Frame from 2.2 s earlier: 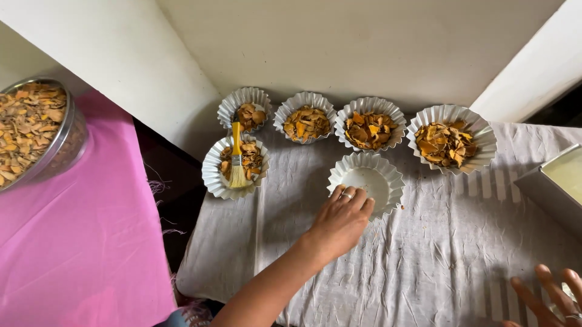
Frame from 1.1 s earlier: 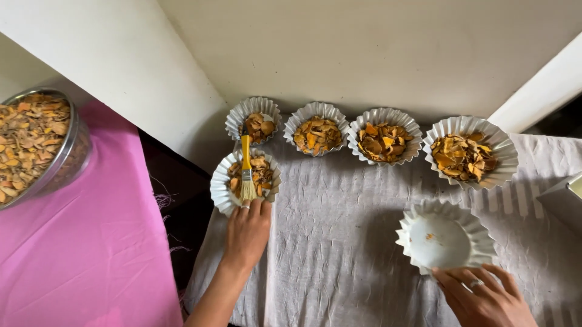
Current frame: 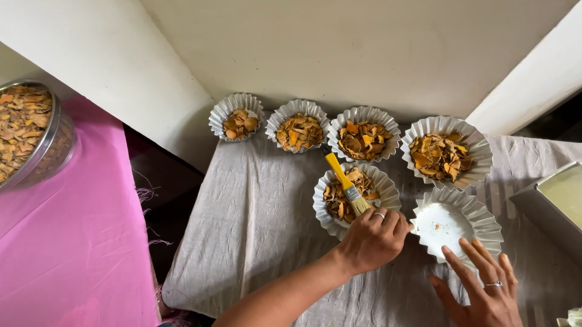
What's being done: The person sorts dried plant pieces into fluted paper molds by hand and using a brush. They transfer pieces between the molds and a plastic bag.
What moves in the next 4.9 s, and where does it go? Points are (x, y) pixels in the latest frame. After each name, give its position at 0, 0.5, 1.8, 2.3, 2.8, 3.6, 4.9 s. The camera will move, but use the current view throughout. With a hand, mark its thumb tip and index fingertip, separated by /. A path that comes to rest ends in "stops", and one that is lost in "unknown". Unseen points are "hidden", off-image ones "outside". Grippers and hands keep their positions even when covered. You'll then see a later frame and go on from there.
yellow-handled brush: (347, 185) (353, 188) (348, 242) (330, 222) (308, 210) (324, 207) (299, 188)
left hand: (413, 222)/(399, 218) (350, 199)/(355, 186) (344, 240)/(346, 234) (332, 229)/(331, 219) (317, 215)/(316, 208) (312, 203)/(332, 195) (317, 186)/(316, 178)

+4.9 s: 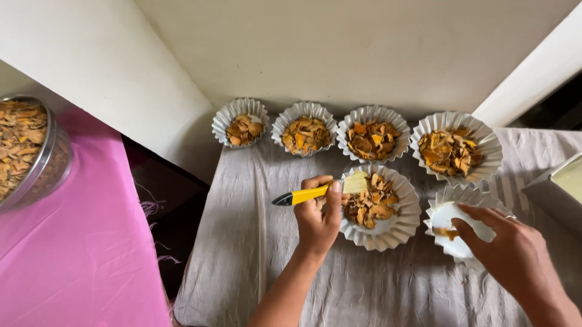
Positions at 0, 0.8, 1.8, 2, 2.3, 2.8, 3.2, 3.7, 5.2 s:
yellow-handled brush: (319, 192) (326, 205) (322, 200) (318, 197) (320, 199) (321, 200) (322, 202) (325, 202) (322, 206)
rounded orange dried piece: hidden (382, 193) (469, 222) (469, 222) (469, 222) (469, 222) (469, 222) hidden hidden
brown dried piece: hidden hidden hidden hidden hidden hidden (382, 204) (451, 208) hidden
left hand: (337, 188)/(334, 180) (346, 201)/(343, 190) (337, 194)/(333, 185) (333, 192)/(329, 184) (336, 193)/(331, 185) (336, 194)/(332, 185) (339, 198)/(336, 188) (342, 199)/(339, 191) (339, 204)/(337, 196)
right hand: (454, 224)/(456, 204) (387, 198)/(384, 192) (372, 213)/(378, 210) (367, 214)/(370, 206) (373, 213)/(373, 208) (376, 213)/(374, 203) (385, 209)/(388, 201) (461, 215)/(452, 200) (418, 206)/(411, 201)

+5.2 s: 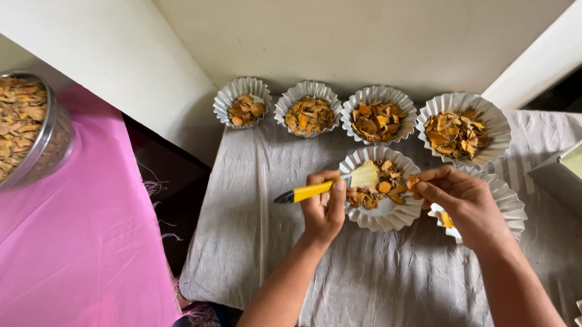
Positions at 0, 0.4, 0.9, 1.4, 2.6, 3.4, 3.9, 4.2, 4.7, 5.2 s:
yellow-handled brush: (325, 187) (313, 185) (308, 182) (315, 188) (323, 186) (326, 188) (328, 188) (321, 190) (318, 192) (322, 187)
small orange dried piece: (413, 183) (459, 189) hidden hidden hidden hidden hidden hidden hidden hidden
small tan dried piece: hidden hidden hidden hidden (371, 218) (374, 222) (372, 224) (382, 206) (452, 197) hidden
left hand: (342, 185)/(340, 177) (332, 184)/(331, 177) (324, 178)/(322, 170) (336, 184)/(332, 175) (341, 184)/(337, 174) (345, 185)/(341, 177) (347, 186)/(343, 174) (338, 190)/(335, 180) (336, 189)/(331, 178) (338, 184)/(333, 174)
right hand: (422, 189)/(414, 184) (464, 203)/(457, 190) (386, 184)/(380, 176) (379, 184)/(376, 178) (378, 227)/(380, 222) (380, 231)/(376, 224) (378, 234)/(380, 230) (396, 217)/(393, 212) (453, 214)/(451, 201) (401, 176)/(397, 166)

